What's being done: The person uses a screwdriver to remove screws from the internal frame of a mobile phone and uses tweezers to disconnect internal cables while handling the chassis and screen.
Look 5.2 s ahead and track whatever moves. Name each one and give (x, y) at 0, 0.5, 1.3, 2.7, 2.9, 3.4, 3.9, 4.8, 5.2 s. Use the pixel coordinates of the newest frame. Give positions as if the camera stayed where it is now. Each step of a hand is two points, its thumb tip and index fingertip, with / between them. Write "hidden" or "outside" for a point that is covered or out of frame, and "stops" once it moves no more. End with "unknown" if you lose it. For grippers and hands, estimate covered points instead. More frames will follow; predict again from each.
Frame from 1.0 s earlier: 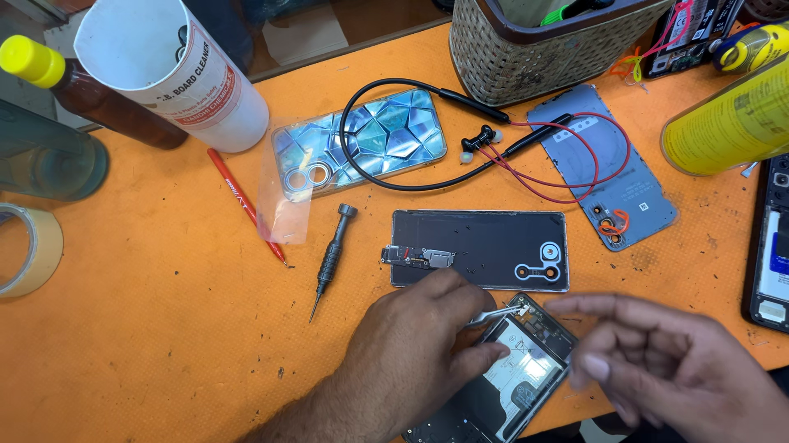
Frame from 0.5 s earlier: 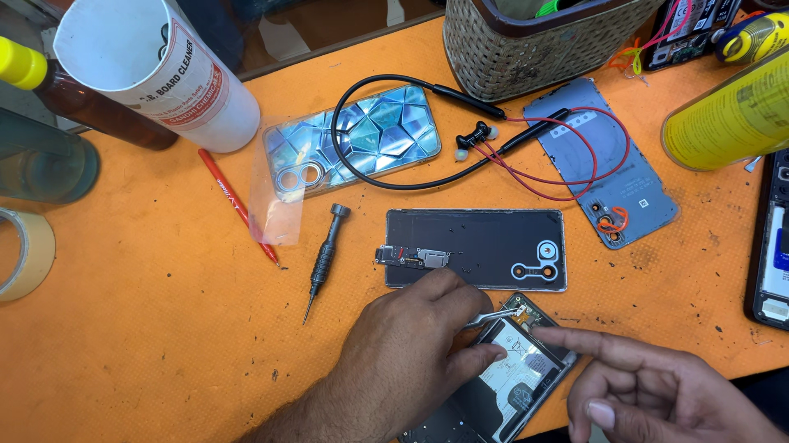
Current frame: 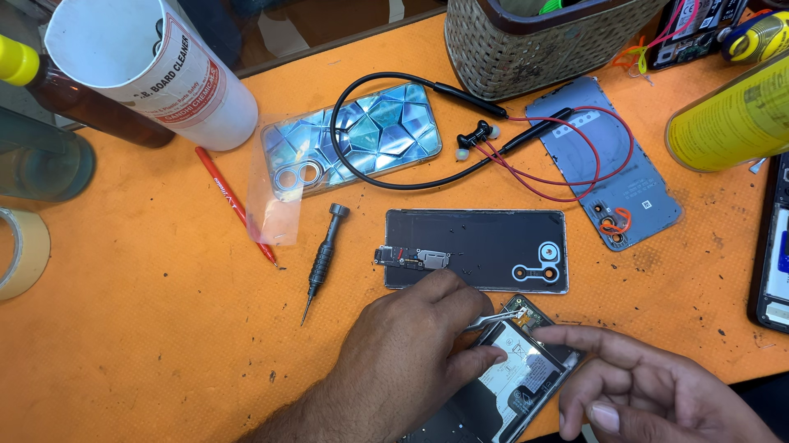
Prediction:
opened phone chassis with exposed battery: (504, 380) (502, 381) (499, 381) (493, 382) (492, 383) (490, 385) (478, 410) (474, 378) (474, 378)
metal tweezers: (485, 320) (484, 321) (484, 320) (482, 318) (482, 319) (479, 321) (355, 240) (493, 340) (559, 388)
left hand: (500, 367)/(478, 324) (501, 365)/(478, 325) (499, 367)/(478, 326) (498, 367)/(478, 322) (500, 367)/(477, 323) (497, 370)/(476, 322) (387, 249)/(399, 232) (453, 335)/(483, 272) (548, 432)/(556, 388)
right hand: (594, 408)/(559, 346) (562, 424)/(557, 341) (567, 380)/(562, 335) (585, 368)/(544, 324) (583, 369)/(547, 327) (588, 376)/(556, 341) outside/(473, 372) (561, 399)/(572, 289) (625, 346)/(610, 335)

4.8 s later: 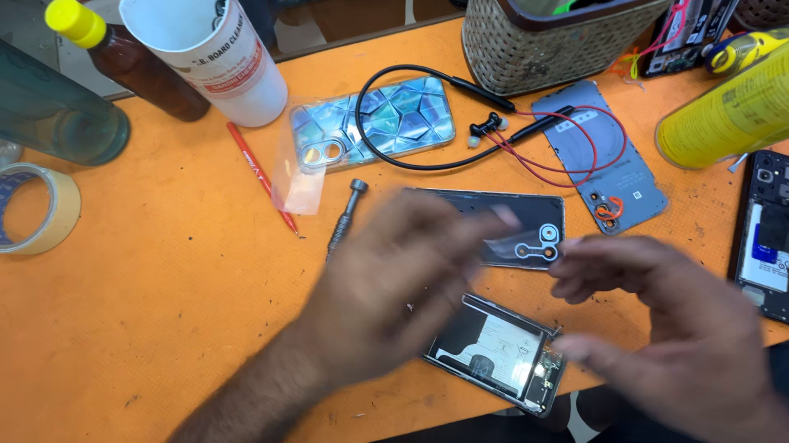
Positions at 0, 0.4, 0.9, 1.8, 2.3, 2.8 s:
metal tweezers: (492, 287) (549, 331) (508, 435) (507, 413) (516, 405) (527, 384)
left hand: (457, 281)/(488, 222) (538, 369)/(546, 329) (558, 426)/(549, 396) (527, 398)/(516, 401) (538, 390)/(520, 406) (542, 386)/(523, 397)
right hand: (549, 351)/(563, 253) (607, 311)/(595, 303) (580, 381)/(568, 366) (557, 352)/(556, 333) (573, 384)/(557, 349) (570, 387)/(557, 348)

